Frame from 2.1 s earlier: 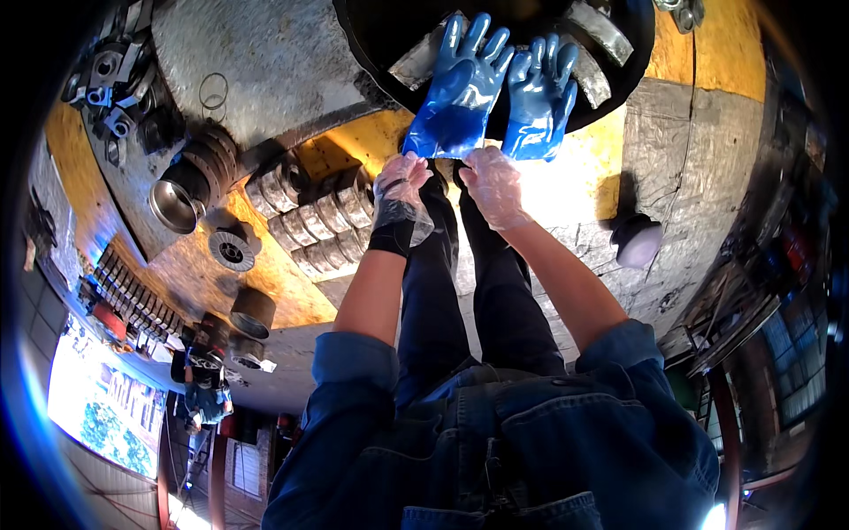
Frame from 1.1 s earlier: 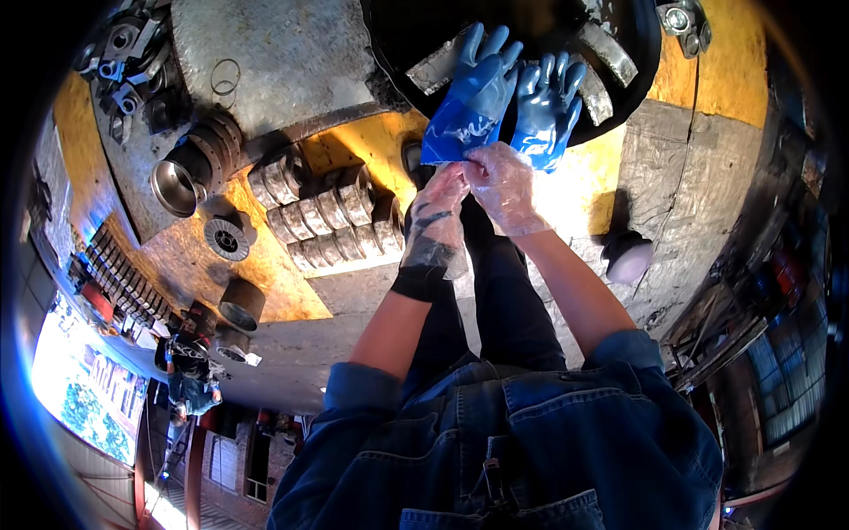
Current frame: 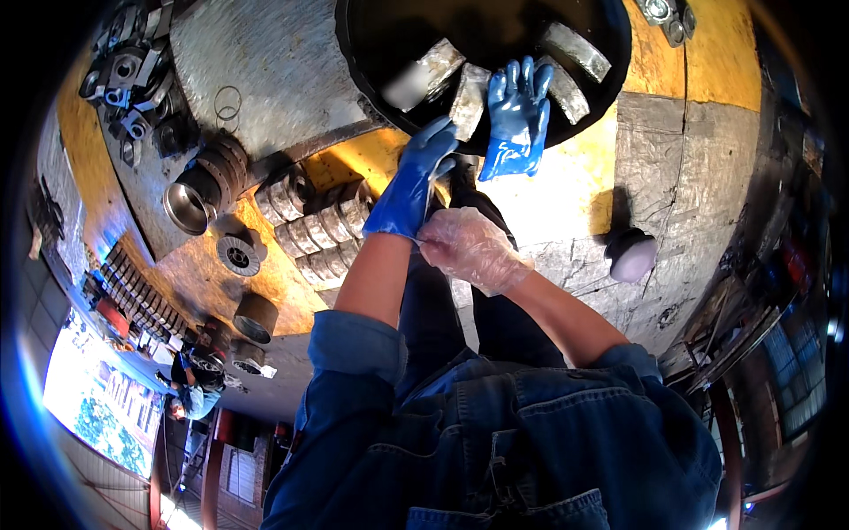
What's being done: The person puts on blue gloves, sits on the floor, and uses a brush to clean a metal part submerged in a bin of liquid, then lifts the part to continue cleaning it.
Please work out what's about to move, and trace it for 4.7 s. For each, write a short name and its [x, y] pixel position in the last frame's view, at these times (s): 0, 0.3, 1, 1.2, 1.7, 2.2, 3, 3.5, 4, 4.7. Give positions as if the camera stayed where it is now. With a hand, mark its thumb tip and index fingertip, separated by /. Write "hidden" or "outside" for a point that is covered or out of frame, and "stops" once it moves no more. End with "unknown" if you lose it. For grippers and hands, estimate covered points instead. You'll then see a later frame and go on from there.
left hand: [449, 129]/[448, 121] [397, 148]/[409, 144] [290, 305]/[302, 300] [287, 334]/[299, 327] [242, 341]/[257, 323] [154, 276]/[166, 260] [106, 48]/[120, 36] unknown
right hand: [429, 247]/[426, 241] [511, 188]/[509, 189] [525, 165]/[523, 169] [534, 168]/[534, 173] [556, 103]/[563, 108] [624, 132]/[628, 144] [619, 107]/[615, 134] outside unknown

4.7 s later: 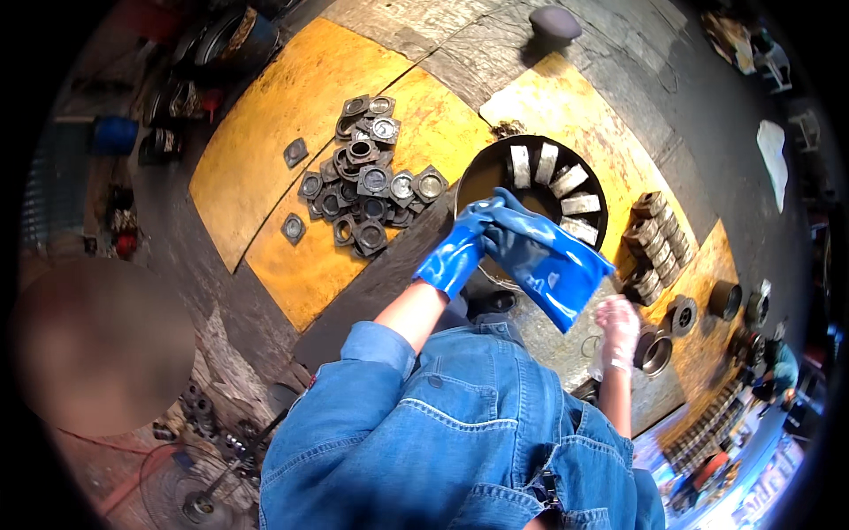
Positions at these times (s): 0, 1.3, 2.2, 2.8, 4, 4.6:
low stool with dark round seat: hidden [391, 319] [424, 354] hidden hidden hidden
left hand: [497, 198]/[503, 205] [422, 160]/[426, 169] [488, 191]/[494, 199] [483, 163]/[497, 171] [469, 207]/[476, 207] [502, 212]/[506, 217]
right hand: [612, 298]/[607, 301] [360, 299]/[355, 294] [404, 301]/[400, 310] [469, 276]/[462, 276] [501, 295]/[502, 294] [491, 287]/[500, 274]

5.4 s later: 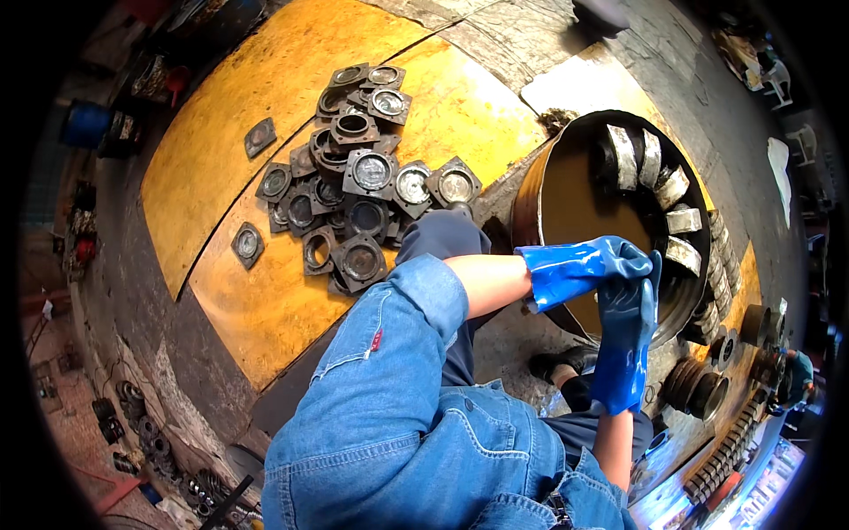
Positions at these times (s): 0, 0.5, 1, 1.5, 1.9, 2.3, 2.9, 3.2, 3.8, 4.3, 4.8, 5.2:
square metal bearing housing: [620, 158] [620, 158] [620, 158] [615, 156] [610, 163] [580, 204] [591, 221] [605, 220] [592, 206] [575, 204] [579, 209] [580, 209]
thin metal scraper tool: hidden hidden hidden hidden hidden hidden hidden hidden [623, 260] [599, 249] [584, 273] [583, 255]
left hand: [649, 269]/[646, 278] [638, 263]/[637, 276] [602, 197]/[595, 190] [627, 151]/[599, 135] [612, 142]/[614, 159] [594, 170]/[589, 180] [590, 219]/[572, 178] [589, 250]/[586, 191] [581, 226]/[569, 186] [563, 224]/[548, 190] [567, 232]/[555, 198] [572, 231]/[553, 190]
right hand: [608, 347]/[616, 322] [598, 346]/[610, 322] [636, 303]/[653, 281] [653, 293]/[664, 278] [658, 293]/[665, 280] [655, 295]/[650, 287] [578, 331]/[574, 319] [573, 331]/[570, 321] [635, 286]/[633, 278] [621, 269]/[619, 264] [589, 296]/[588, 294] [585, 280]/[584, 279]

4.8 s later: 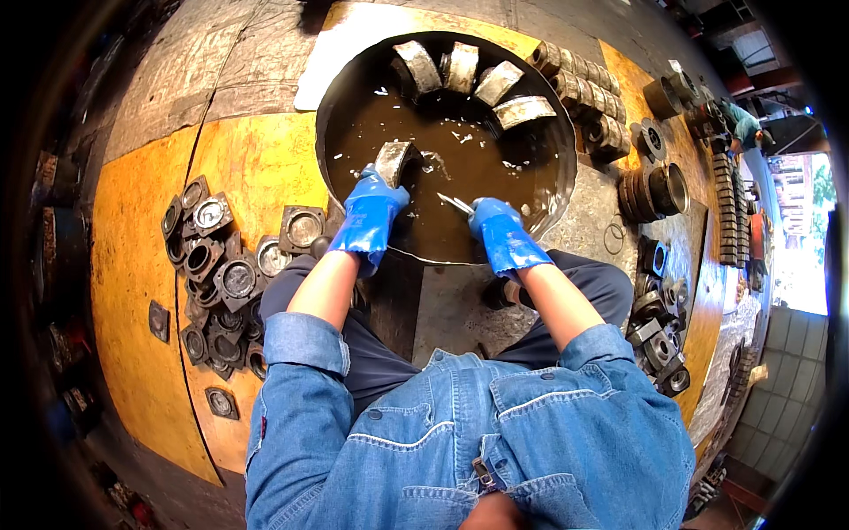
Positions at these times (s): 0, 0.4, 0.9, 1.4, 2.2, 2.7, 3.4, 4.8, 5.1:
square metal bearing housing: [395, 164] [396, 163] [383, 163] [392, 160] [398, 162] [400, 164] [401, 177] [384, 178] [388, 174]
thin metal scraper tool: [455, 203] [440, 191] [429, 193] [434, 192] [437, 215] [443, 214] hidden hidden hidden
red-handled brush: hidden hidden hidden hidden hidden hidden hidden [451, 163] [413, 191]
left hand: [402, 192]/[372, 173] [403, 188]/[364, 169] [386, 162]/[365, 160] [392, 160]/[381, 162] [403, 179]/[371, 160] [400, 182]/[380, 168] [386, 156]/[392, 163] [356, 157]/[373, 169] [352, 155]/[381, 161]
right hand: [475, 218]/[475, 216] [458, 210]/[460, 208] [450, 209]/[450, 207] [458, 207]/[460, 206] [460, 231]/[459, 231] [468, 228]/[464, 227] [504, 241]/[503, 225] [469, 151]/[469, 147] [407, 198]/[400, 200]

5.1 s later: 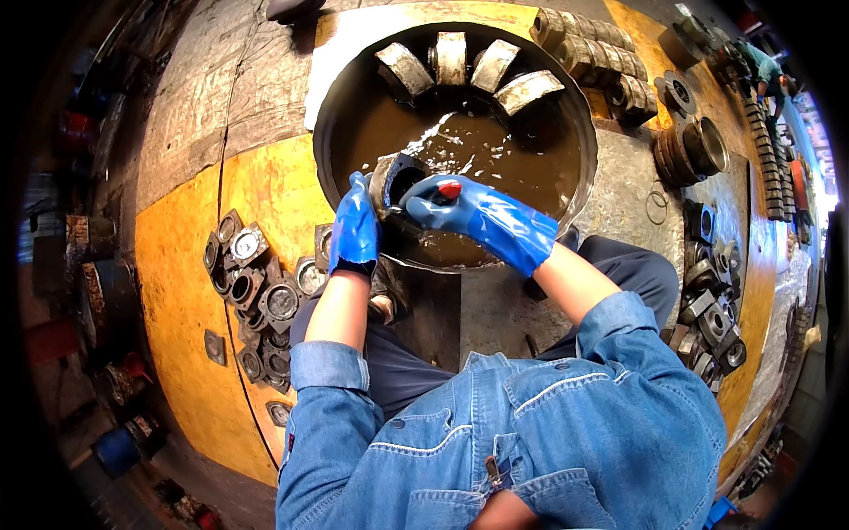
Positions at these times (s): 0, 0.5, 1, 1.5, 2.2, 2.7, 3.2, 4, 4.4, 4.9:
red-handled brush: [422, 201] [473, 160] [424, 160] [431, 151] [434, 162] [446, 215] [450, 195] [451, 189] [401, 186] [399, 196]
left hand: [356, 175]/[389, 173] [369, 175]/[387, 173] [358, 176]/[390, 175] [390, 186]/[390, 173] [361, 165]/[388, 177] [360, 171]/[387, 177] [368, 172]/[375, 183] [364, 166]/[386, 181] [354, 204]/[348, 179] [375, 191]/[377, 178]
right hand: [416, 209]/[411, 212] [478, 146]/[475, 152] [427, 163]/[421, 169] [430, 155]/[427, 156] [457, 141]/[443, 145] [445, 213]/[454, 229] [454, 190]/[451, 202] [474, 174]/[457, 175] [433, 176]/[421, 179] [438, 190]/[439, 185]

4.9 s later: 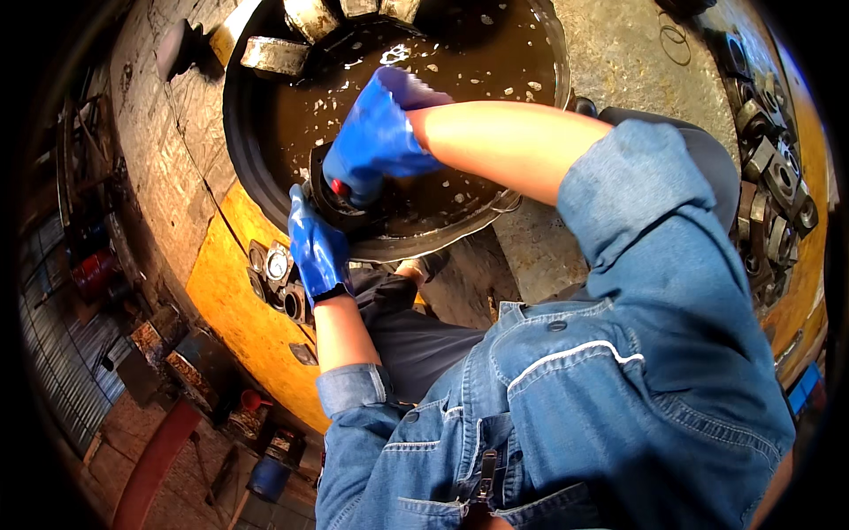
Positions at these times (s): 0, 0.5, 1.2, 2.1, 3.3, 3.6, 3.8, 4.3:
square metal bearing housing: [332, 182] [332, 177] [349, 178] [342, 177] [331, 176] [335, 174] [329, 175] [336, 173]
red-handled brush: [341, 193] [336, 172] [368, 161] [358, 176] [339, 170] [344, 160] stops
left hand: [321, 197]/[318, 180] [317, 190]/[315, 176] [319, 192]/[315, 178] [310, 171]/[326, 167] [299, 176]/[310, 164] [303, 171]/[311, 162] [301, 177]/[314, 168] [307, 169]/[329, 162]
right hand: [378, 159]/[377, 153] [362, 207]/[368, 193] [385, 132]/[375, 138] [395, 204]/[395, 191] [353, 150]/[344, 151] [345, 174]/[356, 176] [416, 210]/[408, 195] [358, 198]/[359, 184]

